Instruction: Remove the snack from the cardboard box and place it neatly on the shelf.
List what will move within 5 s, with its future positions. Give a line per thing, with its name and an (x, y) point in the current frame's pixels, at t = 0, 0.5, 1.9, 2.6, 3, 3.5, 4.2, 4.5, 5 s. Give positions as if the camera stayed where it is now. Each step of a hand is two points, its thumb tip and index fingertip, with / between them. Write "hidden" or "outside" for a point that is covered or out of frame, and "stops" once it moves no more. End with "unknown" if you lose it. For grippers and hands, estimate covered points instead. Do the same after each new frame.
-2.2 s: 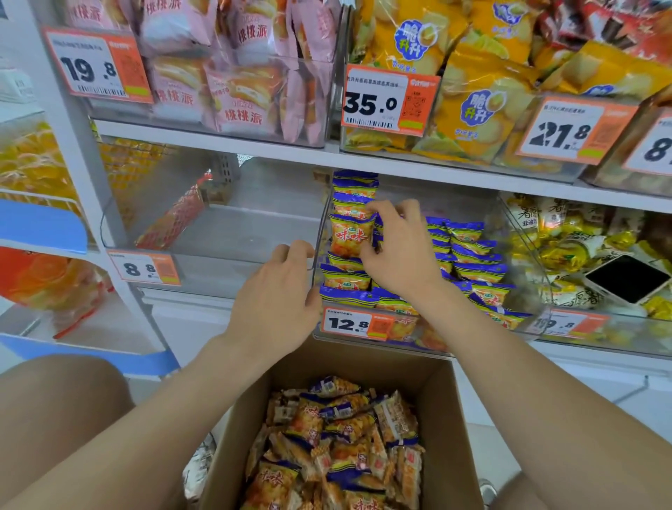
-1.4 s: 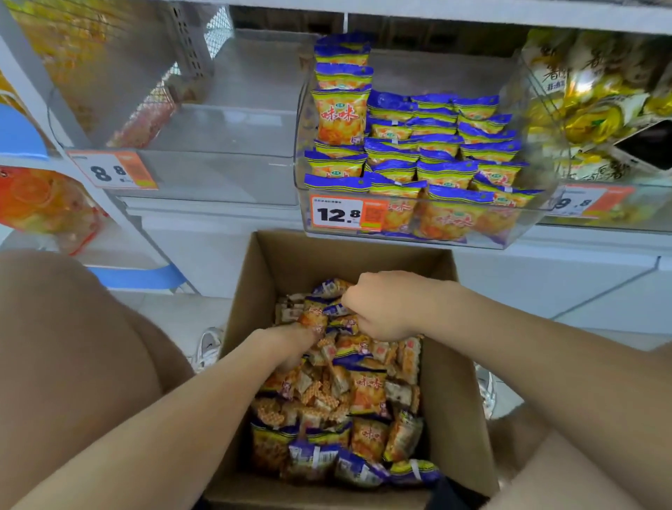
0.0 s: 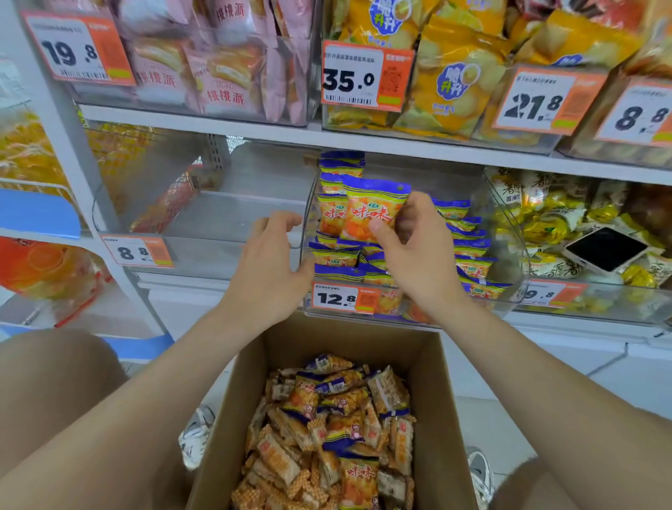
yellow and blue snack packet: (372, 209) (336, 222) (340, 198) stops
yellow and blue snack packet: hidden hidden (321, 499) (364, 273) (349, 234) (338, 226) (345, 202) stops
yellow and blue snack packet: hidden hidden hidden hidden hidden hidden (344, 434) (344, 434) (361, 440)
left hand: (316, 254)/(300, 218) (314, 264)/(308, 229) (309, 479)/(306, 472) (330, 272)/(338, 270) (331, 259)/(324, 246) (312, 273)/(303, 247) (324, 346)/(317, 345) (324, 435)/(331, 419) (339, 459)/(359, 421)
right hand: (372, 220)/(387, 209) (346, 233)/(350, 199) (350, 430)/(347, 433) (355, 267)/(372, 291) (350, 251)/(374, 228) (344, 238)/(362, 199) (365, 292)/(354, 280) (369, 398)/(372, 400) (388, 391)/(389, 393)

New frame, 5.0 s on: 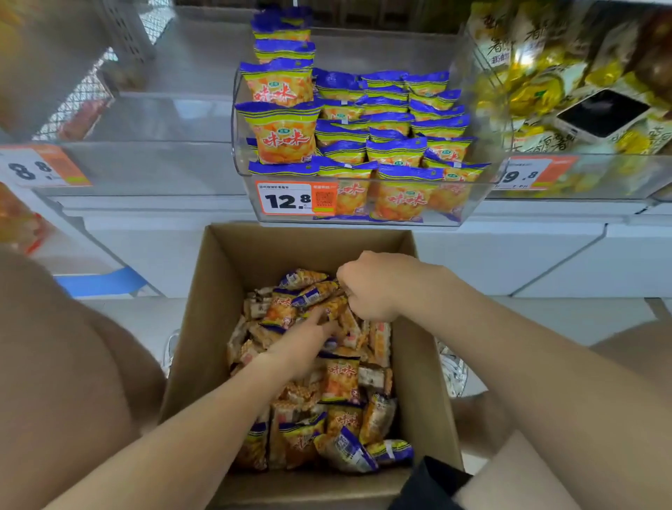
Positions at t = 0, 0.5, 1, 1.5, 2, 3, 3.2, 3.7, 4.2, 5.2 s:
yellow and blue snack packet: (338, 343) (318, 274) (298, 158) (275, 71) (272, 128) (273, 122) (278, 118) (283, 137) (276, 132) (283, 140)
left hand: (318, 361)/(337, 327) (326, 254)/(331, 244) (276, 156)/(286, 153) (256, 144)/(253, 127) (238, 91)/(241, 84) (256, 104)/(251, 82) (257, 90)/(262, 52) (270, 127)/(274, 86) (280, 135)/(255, 87) (273, 119)/(266, 65)
right hand: (356, 293)/(357, 295) (341, 313)/(315, 245) (308, 158)/(330, 118) (292, 77)/(295, 25) (298, 74)/(287, 63) (289, 113)/(301, 87) (293, 91)/(310, 64) (296, 128)/(302, 101) (289, 67)/(302, 64) (284, 102)/(276, 86)

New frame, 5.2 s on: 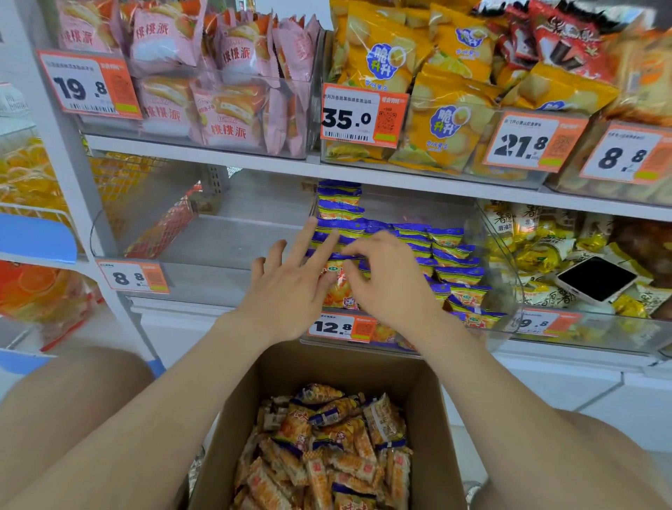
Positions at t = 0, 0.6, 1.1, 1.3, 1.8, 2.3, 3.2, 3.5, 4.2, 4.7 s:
yellow and blue snack packet: hidden outside outside outside (409, 410) (417, 253) (378, 213) stops
yellow and blue snack packet: (318, 393) (318, 393) (318, 393) (318, 393) (318, 393) (318, 393) (318, 393) (318, 393) (329, 395) (328, 420)
left hand: (334, 268)/(333, 229) (341, 360)/(336, 355) outside/(352, 489) outside/(349, 487) (400, 425)/(389, 370) (360, 272)/(348, 234) (373, 255)/(341, 230) (364, 262)/(339, 234) (319, 429)/(324, 386) (327, 444)/(321, 423)
right hand: (344, 257)/(338, 243) (366, 360)/(359, 358) (377, 466)/(378, 467) (382, 463)/(381, 464) (408, 397)/(409, 364) (419, 253)/(434, 249) (382, 214)/(391, 220) (394, 233)/(393, 231) (402, 430)/(407, 434) (401, 412)/(403, 416)

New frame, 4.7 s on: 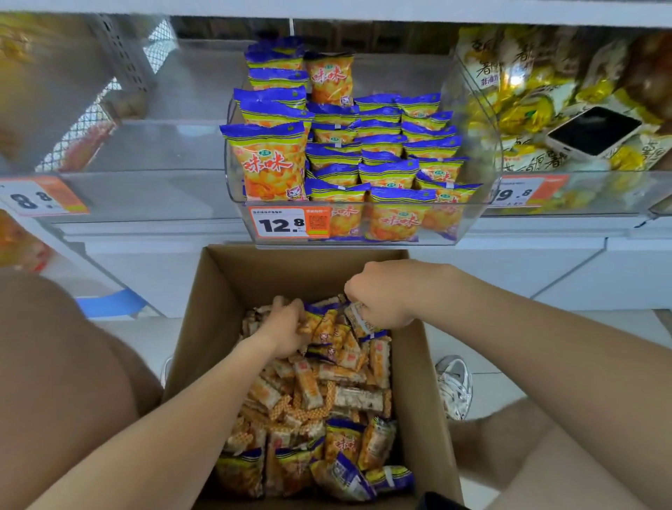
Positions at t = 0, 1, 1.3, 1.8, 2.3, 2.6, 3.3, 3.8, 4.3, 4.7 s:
yellow and blue snack packet: (309, 321) (340, 205) (327, 146) (351, 70) (332, 83) (333, 70) stops
yellow and blue snack packet: (327, 325) (327, 325) (327, 325) (327, 325) (327, 325) (327, 325) (330, 329) (330, 328) (350, 307) (346, 223)
left hand: (309, 341)/(301, 324) (346, 252)/(326, 166) (333, 177)/(309, 100) (310, 155)/(269, 99) (310, 156)/(269, 105) (294, 172)/(275, 156) (324, 358)/(329, 313) (327, 353)/(319, 313) (348, 335)/(350, 288) (355, 261)/(335, 197)
right hand: (369, 303)/(373, 306) (355, 181)/(365, 151) (332, 148)/(345, 127) (351, 76)/(371, 77) (343, 99)/(364, 63) (362, 118)/(354, 110) (374, 301)/(377, 301) (374, 306)/(369, 300) (376, 278)/(390, 274) (345, 232)/(352, 210)

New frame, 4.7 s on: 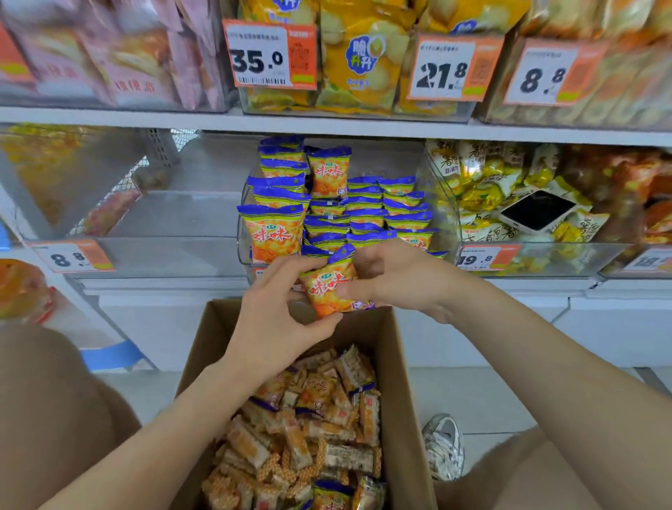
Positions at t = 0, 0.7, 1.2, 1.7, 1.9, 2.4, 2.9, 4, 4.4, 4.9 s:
yellow and blue snack packet: (334, 284) (333, 180) (324, 187) (324, 177) stops
yellow and blue snack packet: (270, 390) (270, 390) (270, 390) (270, 390) (265, 395) (286, 391) (336, 348) (330, 201) (327, 201) (332, 193)
left hand: (341, 316)/(325, 263) (291, 227)/(272, 191) (288, 225)/(260, 195) (280, 367)/(280, 357) (268, 381)/(283, 367) (291, 409)/(278, 378) (332, 367)/(330, 342) (294, 247)/(289, 203) (292, 243)/(286, 203) (320, 324)/(302, 325)
right hand: (333, 292)/(340, 272) (338, 186)/(353, 187) (336, 196)/(358, 207) (313, 355)/(326, 359) (318, 366)/(325, 373) (324, 364)/(326, 367) (355, 355)/(347, 319) (333, 199)/(331, 182) (339, 201)/(328, 177) (340, 261)/(325, 255)

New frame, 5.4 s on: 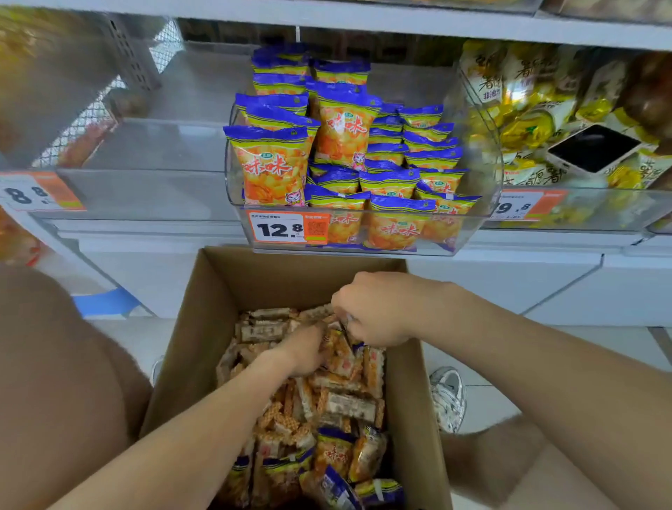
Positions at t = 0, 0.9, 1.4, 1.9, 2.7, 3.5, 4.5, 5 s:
yellow and blue snack packet: (329, 345) (378, 280) (375, 139) (340, 153) (342, 154) (342, 154) hidden hidden
yellow and blue snack packet: (360, 328) (360, 328) (360, 328) (360, 328) (360, 328) (364, 329) (365, 161) (345, 156)
left hand: (328, 353)/(324, 328) (393, 294)/(371, 252) (349, 185)/(319, 112) (296, 191)/(290, 129) (349, 298)/(347, 303) (366, 342)/(360, 312) (333, 139)/(329, 133) (350, 170)/(325, 136)
right hand: (358, 314)/(356, 319) (368, 284)/(394, 277) (388, 126)/(412, 106) (343, 145)/(348, 115) (384, 295)/(394, 295) (415, 291)/(401, 291) (372, 159)/(359, 139) (345, 151)/(360, 113)

